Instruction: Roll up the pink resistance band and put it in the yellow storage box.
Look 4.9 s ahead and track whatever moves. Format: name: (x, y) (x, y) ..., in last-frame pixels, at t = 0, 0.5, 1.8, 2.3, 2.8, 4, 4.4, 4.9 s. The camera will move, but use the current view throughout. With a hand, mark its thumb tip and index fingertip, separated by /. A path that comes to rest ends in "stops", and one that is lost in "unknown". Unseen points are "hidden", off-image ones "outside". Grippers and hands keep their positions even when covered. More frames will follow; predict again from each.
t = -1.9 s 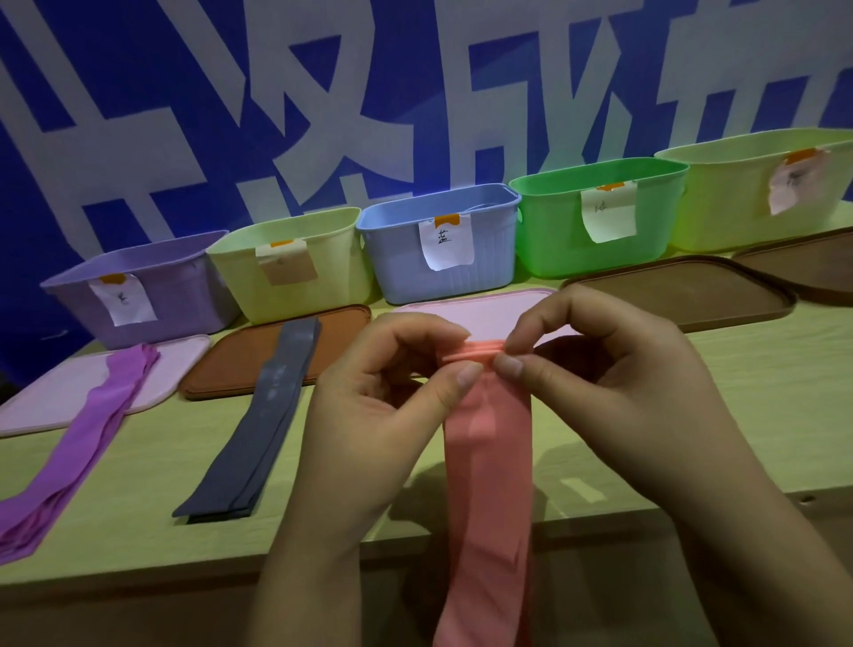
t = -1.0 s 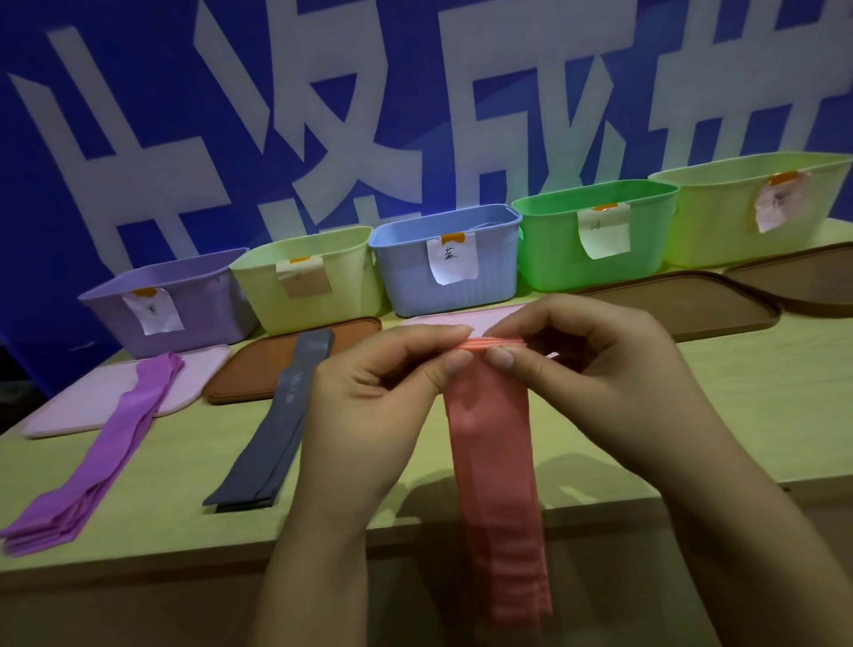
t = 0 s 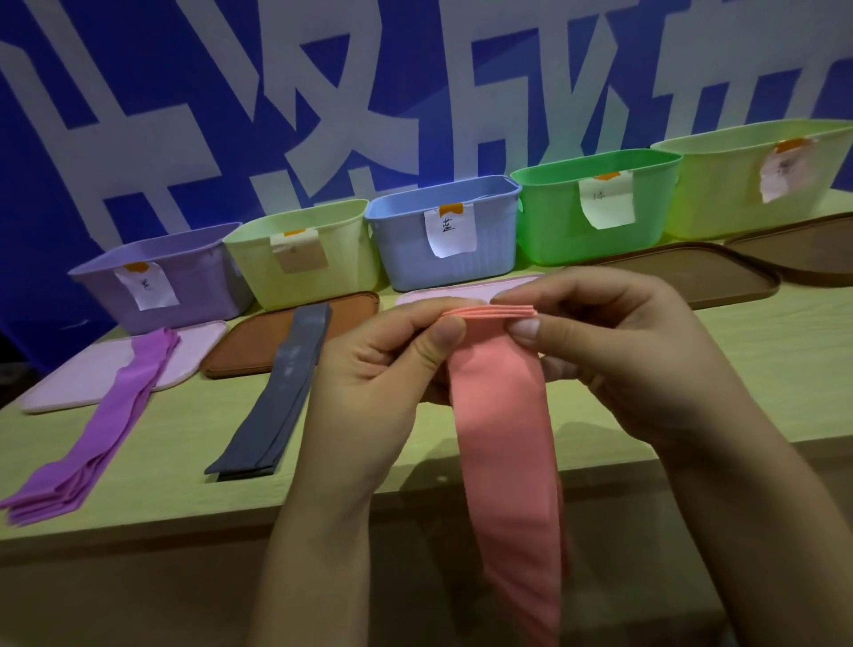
pink resistance band: (505, 454) (488, 438) (508, 424) (467, 449) (482, 457) (493, 392) (480, 403) (490, 453)
left hand: (461, 321)/(488, 299) (458, 347)/(479, 315) (530, 314)/(543, 300) (455, 285)/(510, 368) (481, 317)/(536, 341) (449, 302)/(536, 411) (465, 332)/(524, 407) (471, 333)/(533, 323)
right hand: (516, 336)/(498, 308) (541, 366)/(517, 329) (483, 279)/(477, 269) (486, 301)/(483, 301) (517, 283)/(480, 305) (482, 338)/(471, 316) (476, 327)/(468, 381) (483, 317)/(462, 305)

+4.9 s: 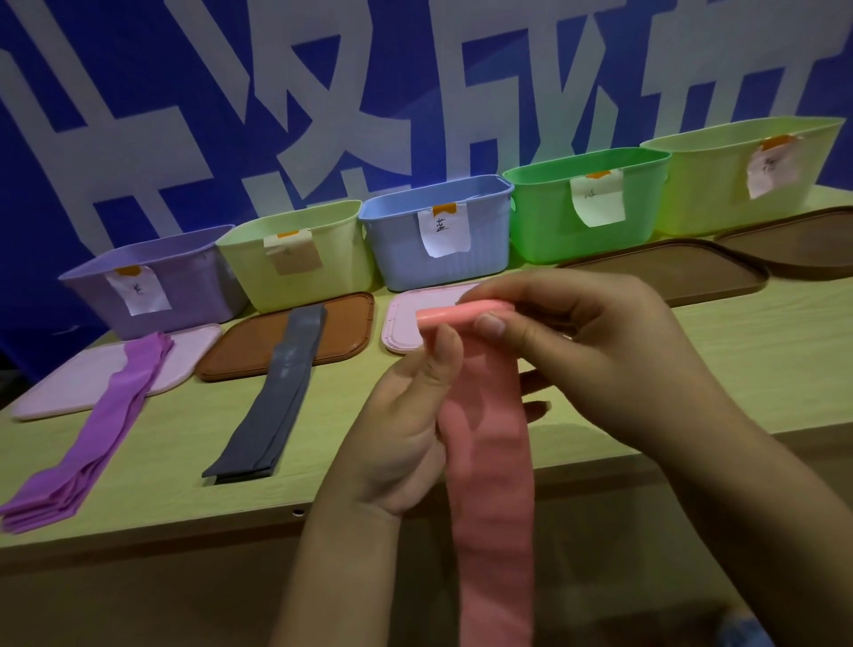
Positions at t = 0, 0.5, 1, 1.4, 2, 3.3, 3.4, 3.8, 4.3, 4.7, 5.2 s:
pink resistance band: (488, 447) (484, 409) (472, 388) (482, 423) (491, 343) (469, 414) (467, 342) (459, 338) (479, 372) (481, 378) (479, 358)
left hand: (467, 329)/(528, 319) (466, 311)/(547, 376) (451, 312)/(509, 394) (498, 344)/(528, 346) (533, 346)/(548, 370) (502, 354)/(529, 350) (507, 346)/(535, 358) (491, 344)/(515, 385) (469, 332)/(511, 405) (489, 366)/(507, 349) (520, 358)/(530, 316)
right hand: (479, 314)/(458, 302) (491, 313)/(479, 290) (482, 324)/(450, 311) (481, 331)/(453, 323) (499, 263)/(479, 246) (477, 307)/(465, 296) (482, 297)/(471, 285) (479, 309)/(472, 291) (497, 322)/(455, 311) (482, 332)/(464, 309) (491, 336)/(459, 314)

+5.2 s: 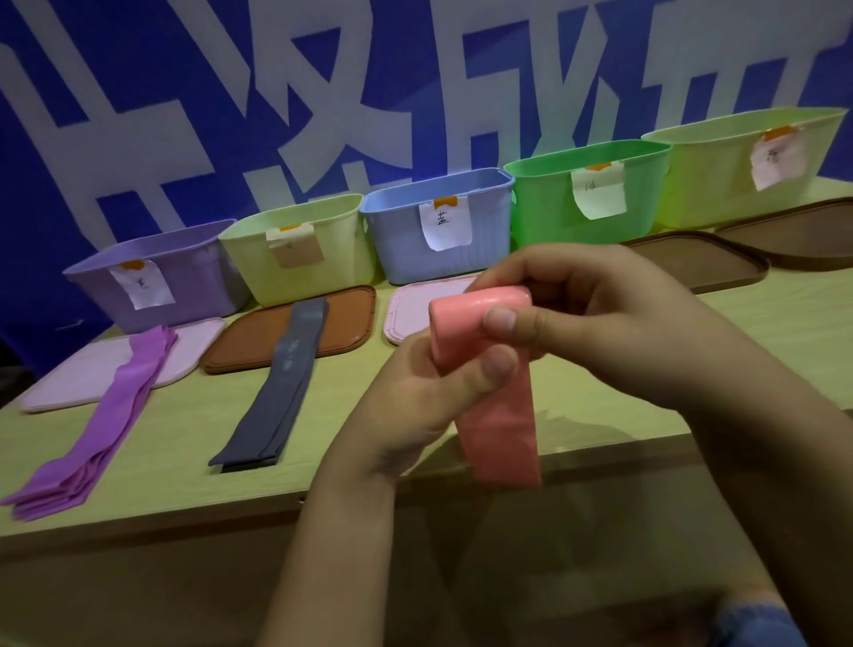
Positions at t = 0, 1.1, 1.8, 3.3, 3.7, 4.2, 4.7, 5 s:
pink resistance band: (480, 344) (506, 355) (498, 384) (493, 368) (506, 391) (501, 397) (497, 384) (502, 351)
left hand: (520, 343)/(530, 304) (544, 375)/(558, 377) (484, 309)/(540, 395) (480, 334)/(514, 407) (516, 358)/(554, 394) (512, 363)/(548, 346) (520, 371)/(550, 379) (556, 389)/(545, 375)
right hand: (492, 322)/(460, 301) (500, 292)/(500, 279) (485, 362)/(482, 315) (494, 349)/(478, 305) (520, 314)/(520, 397) (521, 341)/(478, 351) (515, 349)/(481, 334) (513, 305)/(494, 298)

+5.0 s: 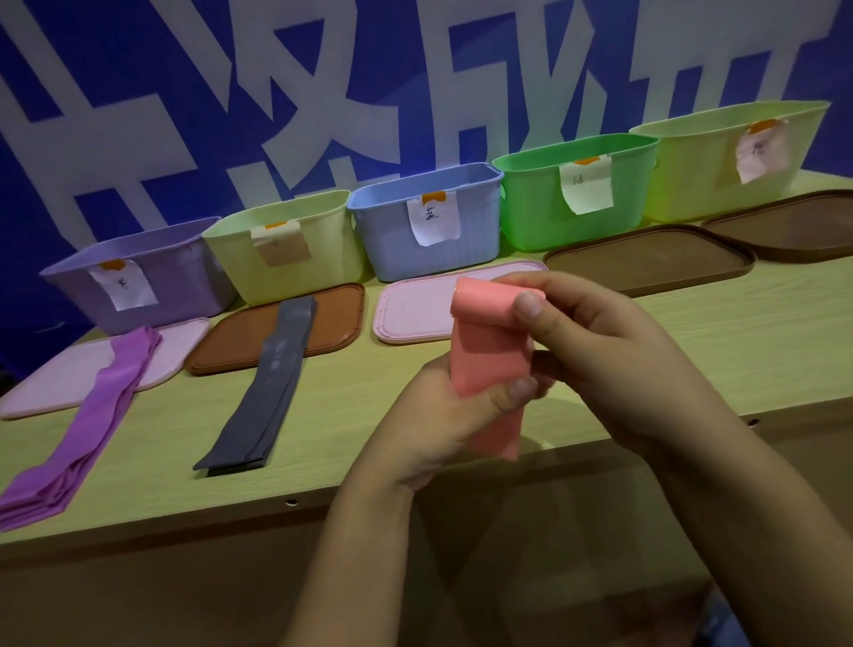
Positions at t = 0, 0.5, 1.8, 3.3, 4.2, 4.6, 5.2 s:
pink resistance band: (490, 347) (490, 329) (477, 358) (482, 369) (488, 334) (482, 344) (474, 345)
left hand: (546, 385)/(534, 370) (499, 335)/(542, 398) (478, 339)/(528, 392) (483, 357)/(522, 364) (475, 345)/(515, 383) (468, 320)/(490, 356) (454, 333)/(481, 340)
right hand: (501, 300)/(482, 293) (524, 296)/(485, 282) (472, 329)/(456, 334) (498, 320)/(502, 377) (486, 338)/(479, 305) (482, 361)/(465, 309) (474, 365)/(466, 309)

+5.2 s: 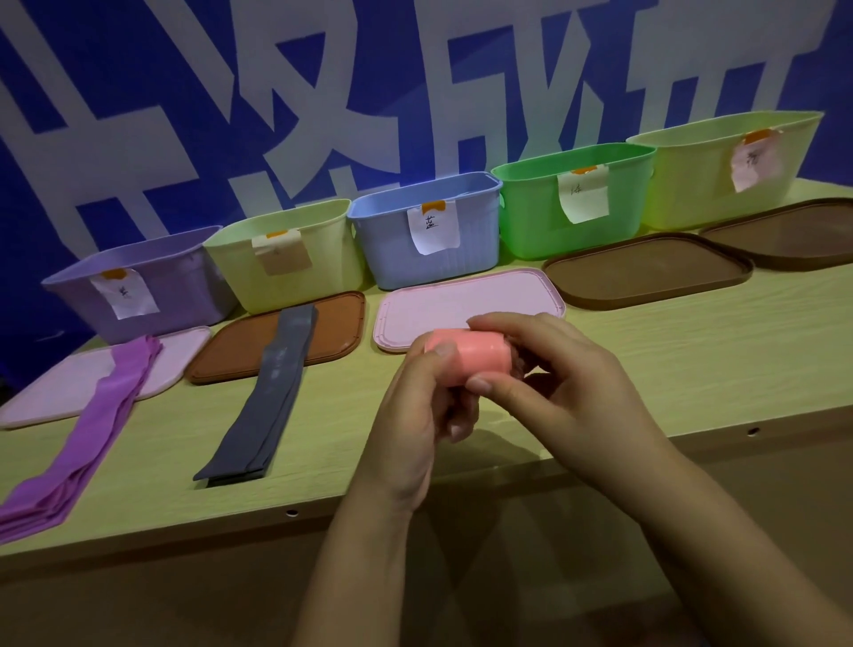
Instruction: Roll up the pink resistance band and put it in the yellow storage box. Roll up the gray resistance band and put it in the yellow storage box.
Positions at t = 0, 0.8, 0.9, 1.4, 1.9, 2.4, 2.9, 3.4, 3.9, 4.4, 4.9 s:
pink resistance band: (473, 356) (496, 362) (521, 364) (497, 368) (506, 273) (543, 140) outside (709, 105) (681, 175) (686, 153) (686, 153)
left hand: (453, 344)/(480, 351) (487, 345)/(485, 353) (480, 331)/(492, 360) (473, 343)/(487, 381) (456, 244)/(495, 286) (513, 147)/(545, 199) (616, 22)/(629, 55) (628, 71)/(642, 96) (628, 96)/(642, 116) (613, 87)/(628, 107) (326, 109)/(356, 122)
right hand: (474, 376)/(466, 319) (483, 330)/(495, 371) (488, 339)/(496, 366) (496, 317)/(511, 368) (492, 309)/(508, 258) (539, 172)/(546, 143) outside (705, 132)/(705, 122) (691, 188)/(682, 183) (682, 158)/(671, 145) (419, 132)/(416, 120)

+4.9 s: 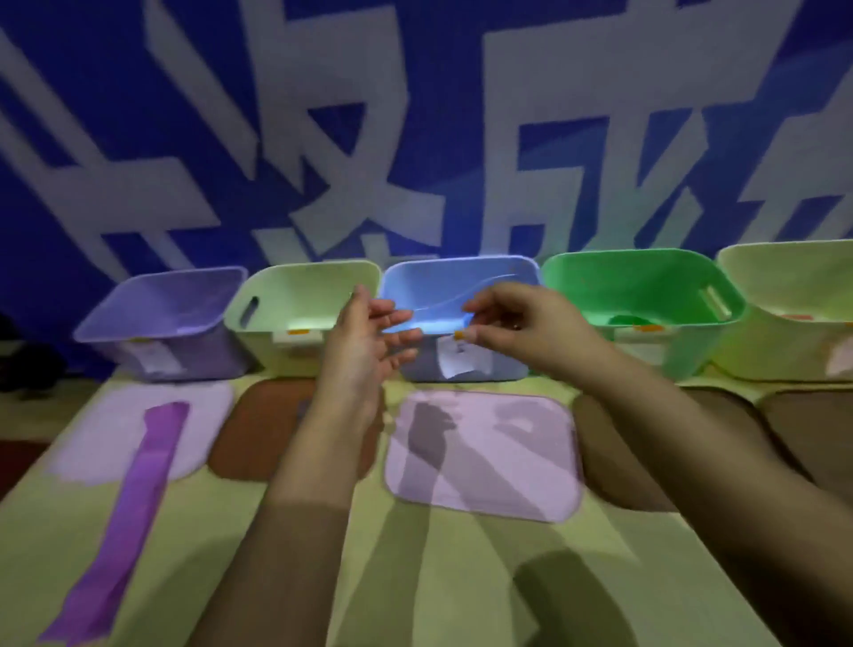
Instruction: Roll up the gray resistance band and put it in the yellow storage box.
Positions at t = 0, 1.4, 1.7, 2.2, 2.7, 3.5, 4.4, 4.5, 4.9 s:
gray resistance band: (305, 406) (322, 413) (320, 418) (323, 410) (366, 379) (470, 500) (477, 543) (478, 542) (480, 551)
left hand: (361, 284)/(393, 308) (279, 481)/(278, 499) (275, 473)/(273, 484) (277, 475)/(254, 497) (275, 552)/(280, 502) outside (394, 642)/(405, 638) (394, 642)/(407, 646) outside
right hand: (463, 338)/(462, 318) (315, 487)/(309, 501) (317, 477)/(305, 481) (302, 436)/(303, 452) (281, 495)/(315, 434) outside outside outside outside

